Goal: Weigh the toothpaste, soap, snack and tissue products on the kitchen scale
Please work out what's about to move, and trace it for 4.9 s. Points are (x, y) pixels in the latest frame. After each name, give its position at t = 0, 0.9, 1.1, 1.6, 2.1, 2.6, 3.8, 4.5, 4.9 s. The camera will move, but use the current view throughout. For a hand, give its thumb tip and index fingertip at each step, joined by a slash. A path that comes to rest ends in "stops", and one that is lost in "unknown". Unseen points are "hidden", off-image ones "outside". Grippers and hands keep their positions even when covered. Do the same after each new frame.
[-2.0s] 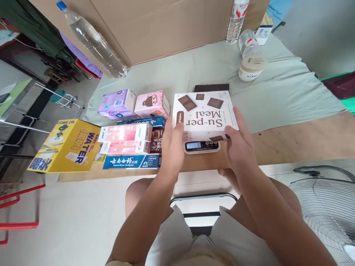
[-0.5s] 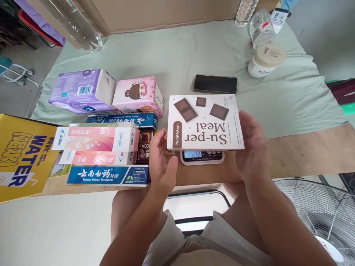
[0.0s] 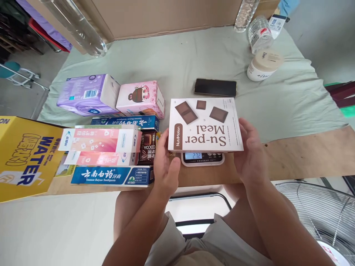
white Su-per Meal box: (205, 125) (163, 109) (142, 90) (78, 64) (84, 78) stops
cream Dove jar: (264, 65) (264, 65) (264, 65) (264, 65) (264, 65) (264, 65) (264, 61) (261, 77) (204, 129)
left hand: (177, 157)/(169, 129) (106, 181)/(100, 120) (18, 193)/(13, 132) (0, 181)/(24, 146) (9, 159)/(26, 127) outside/(11, 133) (258, 76)/(254, 61) (256, 110)/(254, 65) (210, 148)/(193, 117)
right hand: (248, 134)/(237, 120) (204, 126)/(217, 96) (164, 110)/(175, 78) (79, 59)/(82, 38) (64, 71)/(95, 57) (79, 66)/(107, 60) (259, 79)/(280, 54) (242, 108)/(262, 76) (200, 147)/(208, 119)

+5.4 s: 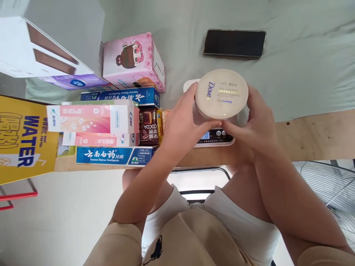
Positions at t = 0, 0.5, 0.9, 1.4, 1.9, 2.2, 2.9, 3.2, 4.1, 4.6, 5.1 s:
cream Dove jar: (221, 97) (208, 98) (208, 98) (208, 98) (208, 98) (205, 101) (174, 48) (173, 56) (178, 60) stops
pink toothpaste box: (92, 118) (92, 118) (92, 118) (92, 118) (92, 118) (92, 118) (92, 118) (92, 118) (90, 123) (177, 101) (214, 99)
left hand: (228, 130)/(208, 89) (181, 150)/(175, 103) (182, 149)/(177, 102) (189, 145)/(188, 104) (193, 141)/(187, 98) (192, 145)/(183, 101) (183, 127)/(174, 101) (185, 131)/(179, 107) (24, 141)/(32, 113) (180, 153)/(155, 105) unknown
right hand: (214, 124)/(231, 85) (261, 134)/(266, 107) (261, 132)/(268, 110) (262, 131)/(267, 110) (211, 133)/(246, 86) (205, 128)/(226, 71) (176, 74)/(176, 24) (174, 83)/(173, 32) (131, 152)/(118, 119) (211, 133)/(225, 91) (249, 121)/(263, 86)

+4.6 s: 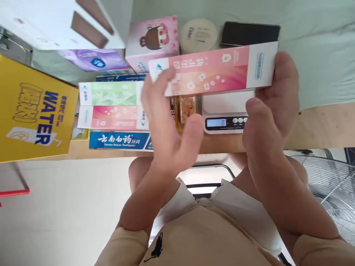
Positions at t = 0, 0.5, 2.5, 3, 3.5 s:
pink toothpaste box: (214, 70) (236, 81) (247, 80) (271, 83) (322, 118)
right hand: (244, 105)/(276, 49) (271, 100)/(287, 67) (289, 91)/(285, 86) unknown

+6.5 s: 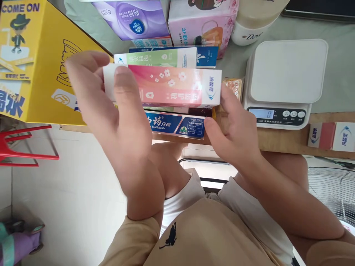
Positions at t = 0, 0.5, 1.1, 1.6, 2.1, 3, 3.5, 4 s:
pink toothpaste box: (164, 86) (352, 33) (326, 55) (326, 55) (326, 55) (303, 59) outside outside
right hand: (208, 120)/(203, 88) outside outside outside outside outside unknown

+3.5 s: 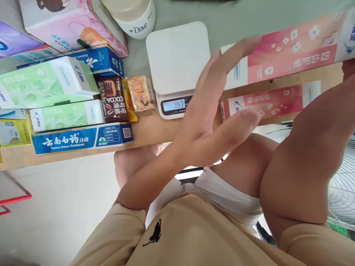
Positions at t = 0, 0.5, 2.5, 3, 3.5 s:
pink toothpaste box: (288, 50) (271, 70) (267, 83) stops
left hand: (228, 102)/(273, 33) (270, 102)/(269, 62) (277, 134)/(270, 102) outside outside/(20, 118)

